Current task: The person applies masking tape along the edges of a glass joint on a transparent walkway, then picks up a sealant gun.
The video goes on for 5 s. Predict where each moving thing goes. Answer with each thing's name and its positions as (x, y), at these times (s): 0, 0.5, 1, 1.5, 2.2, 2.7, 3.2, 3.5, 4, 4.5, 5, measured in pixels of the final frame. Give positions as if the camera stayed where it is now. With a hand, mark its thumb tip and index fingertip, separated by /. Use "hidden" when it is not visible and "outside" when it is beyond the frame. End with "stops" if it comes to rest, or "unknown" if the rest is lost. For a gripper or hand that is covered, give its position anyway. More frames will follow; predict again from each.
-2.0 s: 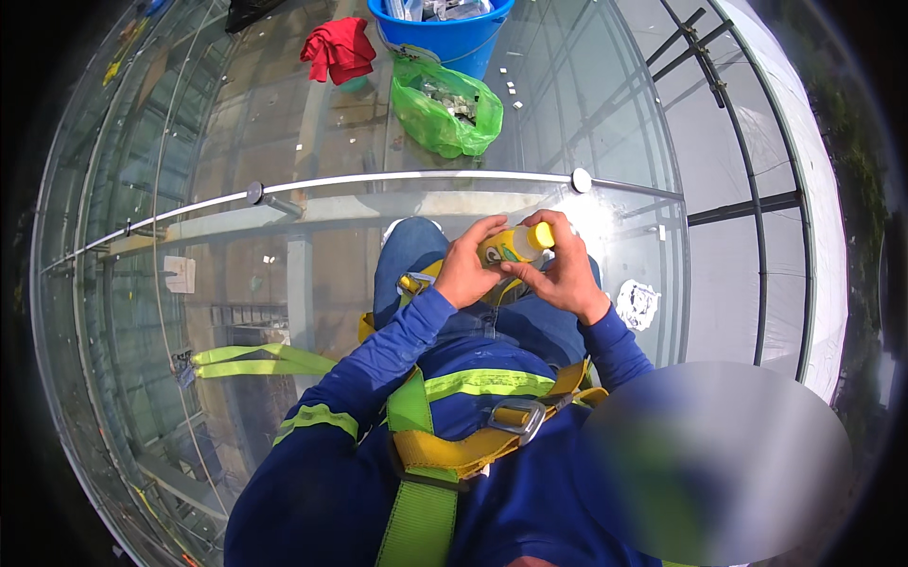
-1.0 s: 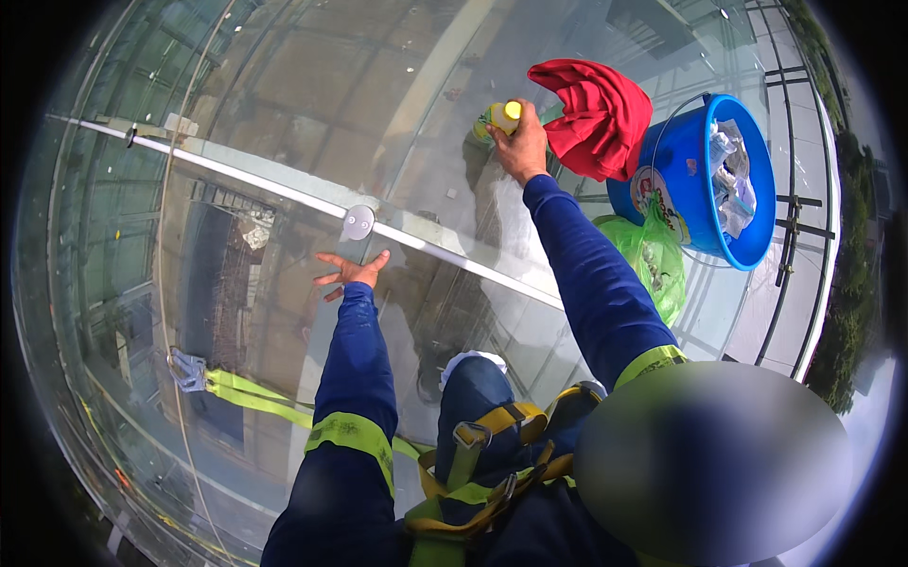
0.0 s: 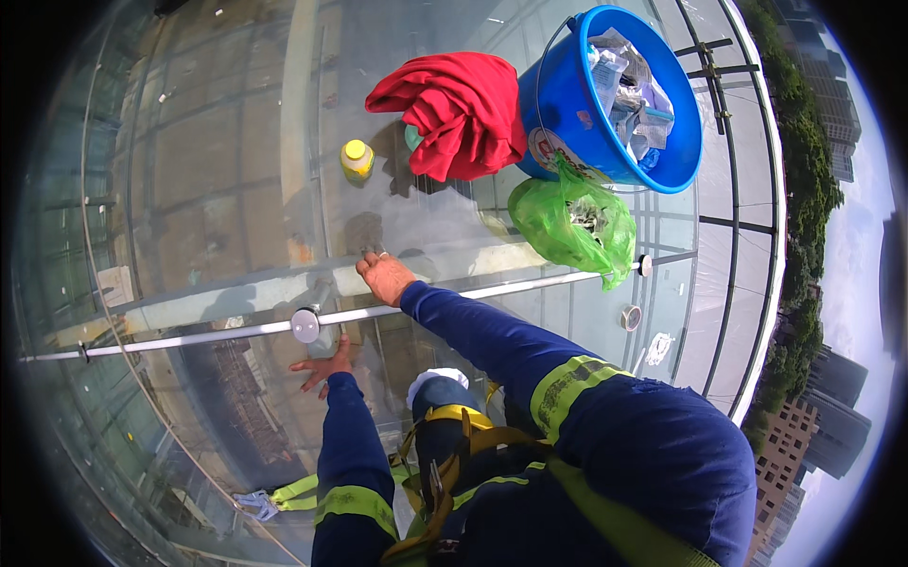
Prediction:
small yellow bottle: (356, 160) (356, 160) (325, 155) (156, 233) stops
red cloth: (454, 113) (454, 113) (450, 103) (281, 134) (188, 172) stops
teal green container: (414, 137) (414, 137) (408, 135) hidden hidden hidden hidden hidden hidden hidden (218, 205)
blue plastic bucket: (607, 103) (607, 103) (607, 103) (607, 103) (588, 112) (532, 74) (400, 43) (351, 48) (358, 26) stops
green plastic bag with scraps: (575, 224) (575, 224) (575, 224) (575, 224) (575, 224) (530, 214) (527, 175) (514, 159) (518, 161) (414, 149) (377, 183)
left hand: (346, 335)/(289, 370) (343, 343)/(291, 381) (339, 165)/(308, 149) (173, 223)/(145, 231) (290, 247)/(237, 232) (300, 260)/(242, 230) unknown
right hand: (374, 277)/(366, 270) (495, 207)/(516, 182) (422, 145)/(458, 118) (294, 175)/(327, 141) (580, 110)/(615, 105) (488, 73)/(517, 86) (295, 49)/(324, 35) (272, 80)/(281, 53) (592, 149)/(587, 158) (503, 187)/(515, 132) (430, 232)/(452, 170)

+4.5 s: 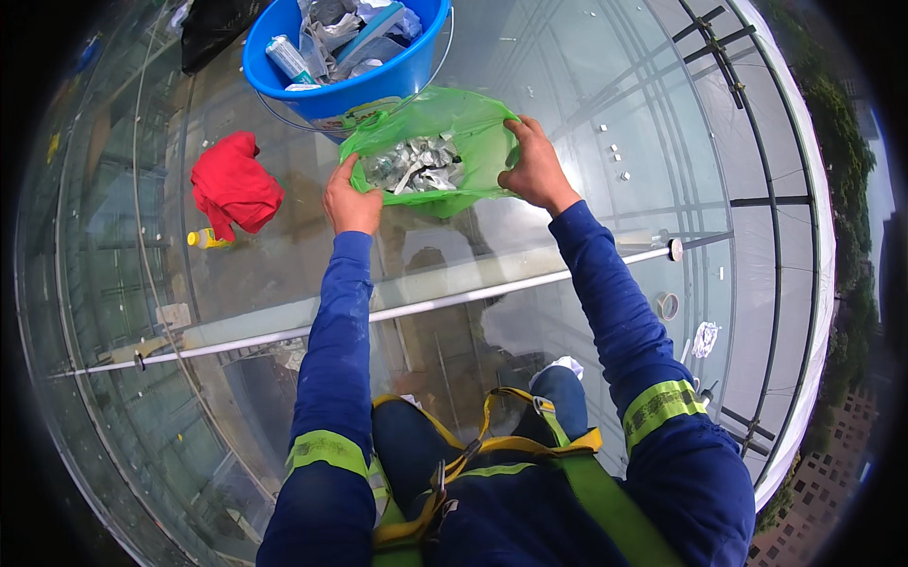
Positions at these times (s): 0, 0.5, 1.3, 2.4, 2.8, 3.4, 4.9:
green plastic bag with scraps: (428, 153) (397, 185) (418, 191) stops
white masking tape roll: hidden (692, 385) (692, 385) (692, 385) (650, 394) (592, 406) (588, 414)
left hand: (373, 189)/(359, 158) (343, 203)/(327, 162) (498, 322)/(499, 308) (536, 343)/(536, 327) (385, 433)/(352, 404) (376, 539)/(372, 530) (420, 259)/(408, 243)
right hand: (504, 174)/(508, 124) (441, 219)/(455, 164) (679, 350)/(699, 348) (664, 377)/(682, 376) (640, 396)/(661, 388) (575, 405)/(597, 387) (543, 426)/(550, 413)

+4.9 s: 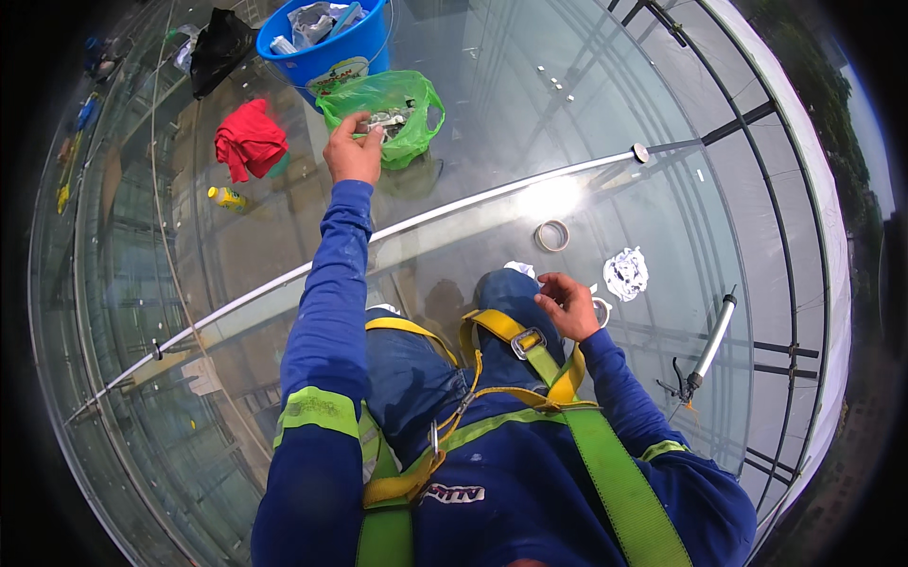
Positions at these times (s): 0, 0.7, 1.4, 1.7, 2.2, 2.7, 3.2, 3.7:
thin masking tape roll: (552, 235) (552, 235) (552, 235) (552, 235) (552, 235) (549, 235) (585, 259) (583, 259)
stained white rag: (626, 274) (627, 268) (618, 284) (636, 323) (639, 335) stops
left hand: (380, 127)/(371, 122) (335, 347)/(333, 350) (333, 336)/(325, 339) (334, 334)/(325, 338) (353, 324)/(346, 322) (356, 321)/(348, 321) (387, 297)/(373, 291) (376, 280)/(323, 292)
right hand: (538, 297)/(541, 281) (614, 287)/(627, 278) (635, 293)/(640, 294) (643, 334)/(648, 342) (573, 322)/(588, 312) (542, 258)/(549, 248) (560, 284)/(575, 270) (380, 263)/(373, 243)

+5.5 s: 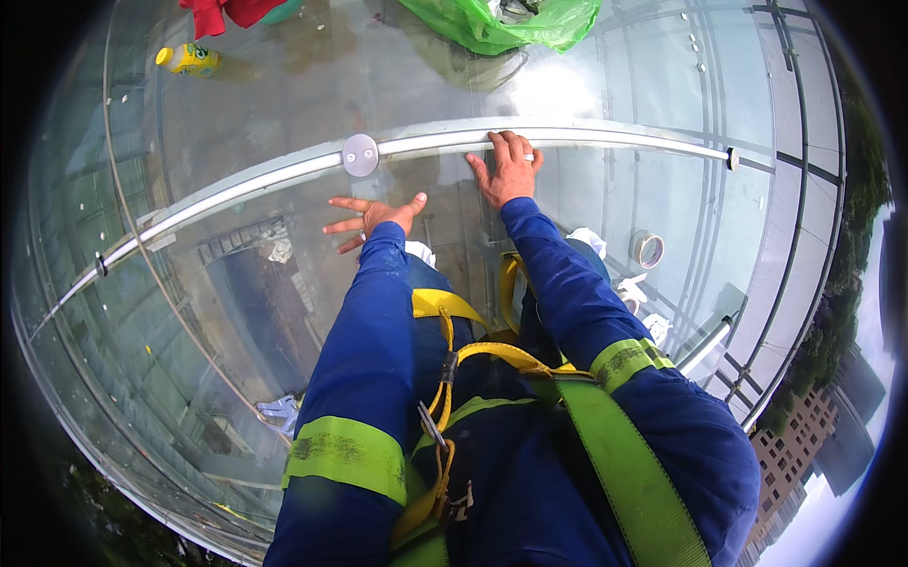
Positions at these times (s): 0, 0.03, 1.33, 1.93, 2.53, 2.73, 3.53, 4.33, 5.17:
left hand: (422, 197)/(328, 205) (422, 198)/(328, 205) (417, 196)/(323, 205) (405, 195)/(318, 202) (578, 156)/(564, 121) stops
right hand: (465, 160)/(490, 134) (467, 160)/(491, 134) (522, 151)/(534, 133) (569, 147)/(586, 134) (622, 153)/(630, 143) (624, 153)/(631, 144) (643, 153)/(652, 145) (666, 155)/(673, 149) (689, 154)/(698, 152)

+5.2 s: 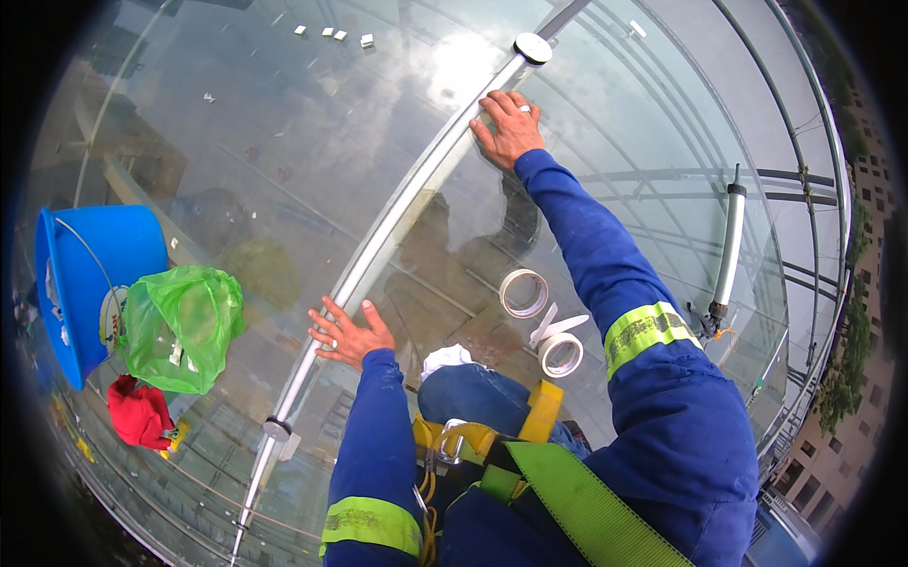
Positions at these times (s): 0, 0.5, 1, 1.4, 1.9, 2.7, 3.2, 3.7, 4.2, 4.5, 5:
right hand: (473, 124)/(483, 103) (483, 103)/(502, 75) (487, 94)/(513, 67) (489, 87)/(519, 63) (492, 84)/(519, 62) (428, 202)/(416, 186) (394, 254)/(382, 237) (392, 253)/(376, 243) (404, 241)/(383, 235) (409, 236)/(385, 231) (331, 373)/(312, 363)

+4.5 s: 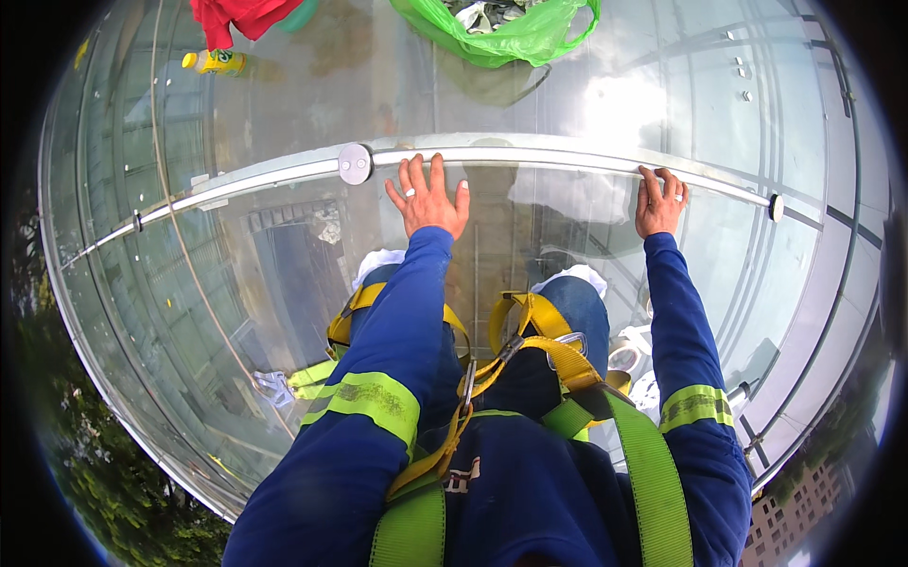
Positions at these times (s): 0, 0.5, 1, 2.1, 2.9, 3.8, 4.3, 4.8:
stained white rag: (645, 390) (645, 390) (645, 390) (645, 390) (654, 391) (668, 393) stops
left hand: (462, 185)/(437, 157) (444, 180)/(412, 156) (425, 180)/(388, 160) (452, 176)/(415, 147) (589, 197)/(583, 151) (588, 206)/(587, 159) (541, 206)/(527, 152) (464, 237)/(454, 202)
right hand: (644, 189)/(640, 168) (480, 184)/(481, 158) (444, 184)/(444, 157) (673, 310)/(696, 301) (660, 390)/(675, 385) (601, 184)/(613, 163) (645, 187)/(665, 172) (609, 349)/(625, 344)

